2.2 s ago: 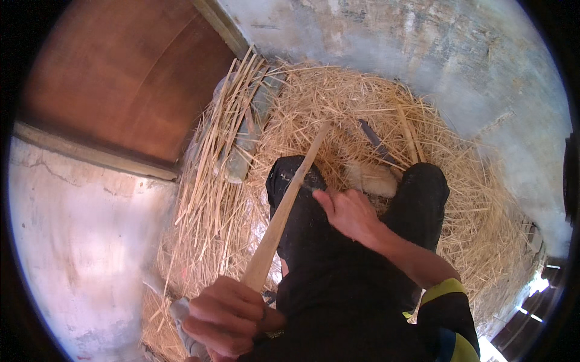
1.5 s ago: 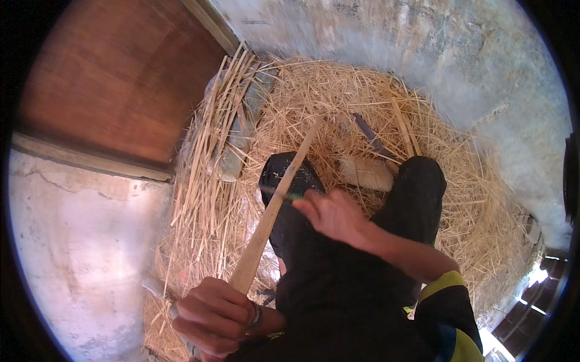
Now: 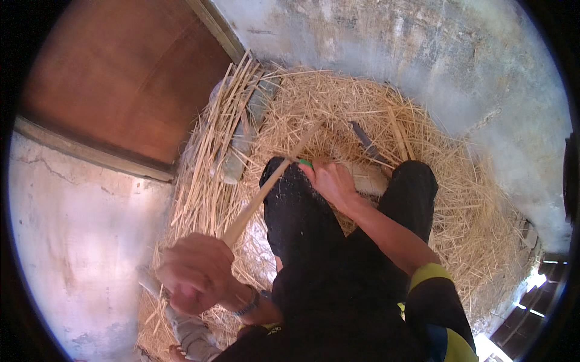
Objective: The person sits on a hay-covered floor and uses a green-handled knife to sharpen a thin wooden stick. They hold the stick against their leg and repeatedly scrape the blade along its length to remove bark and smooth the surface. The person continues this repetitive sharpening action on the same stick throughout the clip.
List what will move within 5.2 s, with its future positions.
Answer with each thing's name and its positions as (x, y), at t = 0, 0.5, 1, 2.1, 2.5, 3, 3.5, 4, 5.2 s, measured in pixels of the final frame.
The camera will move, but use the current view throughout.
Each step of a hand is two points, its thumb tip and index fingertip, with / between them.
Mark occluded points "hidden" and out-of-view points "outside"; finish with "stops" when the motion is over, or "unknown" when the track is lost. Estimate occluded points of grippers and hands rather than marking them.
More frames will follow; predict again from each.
long wooden stick: (271, 182) (271, 187) (271, 188) (275, 193) (275, 194) (279, 187) (272, 187) (276, 188) (270, 194)
green-handled knife: (303, 161) (299, 167) (311, 172) (295, 201) (295, 199) (301, 201) (271, 229) (302, 194) (284, 223)
left hand: (197, 293)/(209, 292) (197, 296)/(216, 295) (206, 303)/(230, 299) (212, 323)/(237, 307) (208, 323)/(232, 308) (194, 302)/(213, 299) (169, 289)/(190, 293) (174, 289)/(193, 294) (171, 301)/(192, 295)
right hand: (303, 167)/(320, 169) (297, 173)/(304, 176) (315, 179)/(319, 188) (297, 212)/(313, 214) (296, 214)/(315, 213) (296, 217)/(312, 218) (275, 238)/(294, 239) (297, 202)/(312, 208) (277, 250)/(295, 247)

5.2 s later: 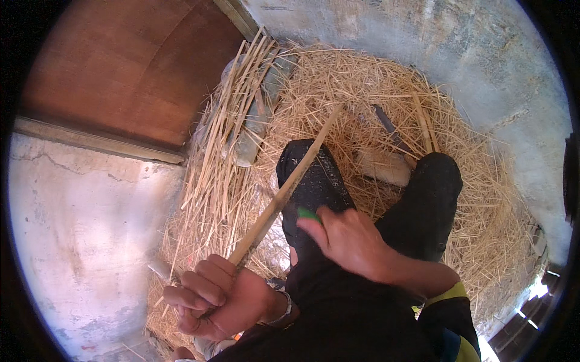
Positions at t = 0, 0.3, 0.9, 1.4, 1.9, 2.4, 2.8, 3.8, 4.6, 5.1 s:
long wooden stick: (290, 185) (293, 187) (302, 183) (307, 180) (282, 179) (289, 178) (288, 180) (294, 179) (307, 181) (305, 176)
green-handled knife: (304, 213) (305, 205) (297, 216) (313, 189) (281, 208) (319, 177) (294, 197) (309, 175) (334, 165) (312, 180)
left hand: (177, 315)/(200, 306) (185, 309)/(206, 309) (184, 312)/(206, 308) (183, 308)/(206, 308) (159, 282)/(180, 286) (167, 296)/(188, 295) (175, 303)/(195, 302) (184, 314)/(207, 308) (213, 318)/(231, 314) (199, 333)/(224, 317)
right hand: (295, 244)/(315, 239) (304, 227)/(322, 224) (300, 228)/(319, 226) (308, 208)/(328, 207) (286, 219)/(309, 218) (318, 184)/(335, 192) (301, 203)/(320, 204) (315, 180)/(333, 185) (333, 172)/(349, 178) (320, 184)/(333, 182)

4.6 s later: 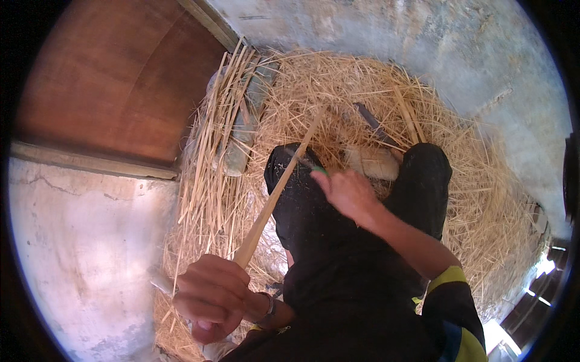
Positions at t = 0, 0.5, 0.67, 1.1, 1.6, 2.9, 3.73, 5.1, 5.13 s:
long wooden stick: (280, 186) (280, 181) (286, 178) (274, 182) (251, 221) (275, 204) (277, 189) (283, 189) (282, 189)
green-handled knife: (315, 168) (296, 186) (350, 149) (296, 201) (301, 171) (303, 202) (286, 222) (347, 141) (347, 139)
left hand: (204, 319)/(222, 316) (192, 333)/(217, 320) (193, 333)/(218, 319) (173, 314)/(204, 307) (235, 339)/(242, 314) (215, 326)/(234, 313) (199, 328)/(220, 312) (198, 323)/(214, 309) (199, 322)/(214, 309)
right hand: (314, 176)/(332, 180) (304, 189)/(318, 185) (335, 159)/(347, 160) (298, 210)/(312, 209) (305, 180)/(314, 176) (307, 207)/(323, 206) (295, 217)/(312, 217) (334, 146)/(352, 148) (334, 144)/(352, 147)

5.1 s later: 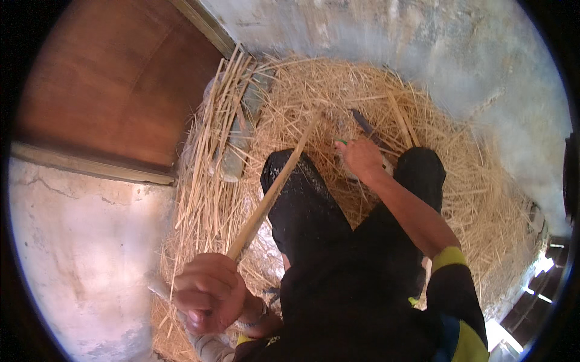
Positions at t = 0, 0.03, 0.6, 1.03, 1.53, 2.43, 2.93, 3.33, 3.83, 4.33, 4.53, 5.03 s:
long wooden stick: (277, 186) (276, 186) (275, 185) (269, 192) (286, 188) (292, 188) (283, 190) (282, 190) (283, 185) (278, 189) stops
green-handled knife: (341, 140) (340, 138) (318, 148) (292, 208) (275, 218) (289, 201) (303, 184) (294, 195) (310, 170) (291, 187) (291, 191) (312, 168)
left hand: (196, 318)/(211, 305) (197, 317)/(212, 304) (200, 322)/(217, 310) (178, 310)/(207, 306) (192, 316)/(218, 309) (207, 324)/(228, 313) (191, 316)/(217, 308) (195, 321)/(217, 311) (191, 319)/(211, 309) (186, 315)/(206, 304) (200, 322)/(217, 311) (200, 324)/(217, 312)
right hand: (328, 145)/(345, 147) (328, 144)/(345, 146) (320, 152)/(332, 155) (293, 215)/(308, 210) (287, 228)/(304, 220) (296, 215)/(316, 210) (302, 201)/(320, 199) (302, 201)/(317, 199) (306, 184)/(323, 188) (296, 197)/(313, 194) (301, 195)/(318, 192) (311, 177)/(327, 178)

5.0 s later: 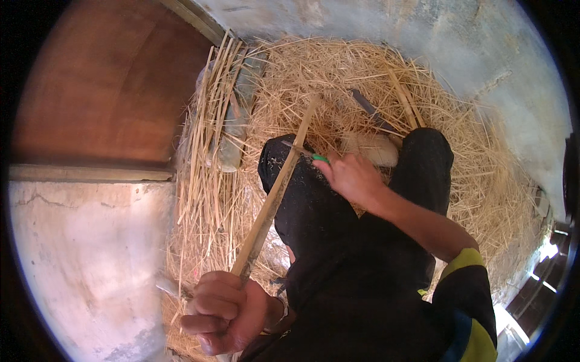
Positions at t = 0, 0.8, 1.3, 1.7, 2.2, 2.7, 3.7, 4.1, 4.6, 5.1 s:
long wooden stick: (279, 187) (282, 186) (281, 190) (287, 187) (292, 185) (281, 183) (269, 198) (264, 192) (248, 186) (242, 197)
green-handled knife: (315, 157) (325, 156) (302, 184) (326, 161) (309, 190) (309, 190) (326, 178) (324, 179) (320, 144) (313, 142)
left hand: (202, 339)/(219, 323) (249, 348)/(251, 330) (274, 355)/(261, 331) (275, 357)/(264, 337) (290, 346)/(257, 331) (275, 350)/(250, 331) (304, 340)/(292, 324) (292, 345)/(277, 324) (264, 331)/(250, 319) (242, 325)/(241, 312)
right hand: (314, 166)/(331, 166) (320, 170)/(340, 174) (314, 186)/(330, 184) (325, 171)/(342, 172) (314, 192)/(333, 187) (310, 204)/(325, 193) (325, 186)/(335, 177) (324, 176)/(335, 172) (321, 157)/(331, 143) (312, 145)/(318, 149)

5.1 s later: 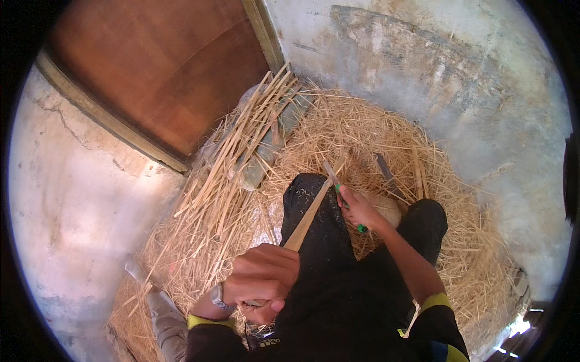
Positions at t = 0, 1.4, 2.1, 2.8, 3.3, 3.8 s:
long wooden stick: (317, 201) (308, 192) (319, 179) hidden hidden (282, 167)
green-handled knife: (338, 188) (333, 181) (346, 187) (355, 193) (373, 195) (378, 196)
left hand: (283, 302)/(273, 297) (222, 264)/(236, 263) (224, 267)/(232, 263) unknown
right hand: (338, 191)/(339, 195) (332, 180)/(335, 184) (344, 192)/(350, 191) (358, 198)/(362, 197) (376, 199)/(379, 204) (379, 200)/(383, 210)

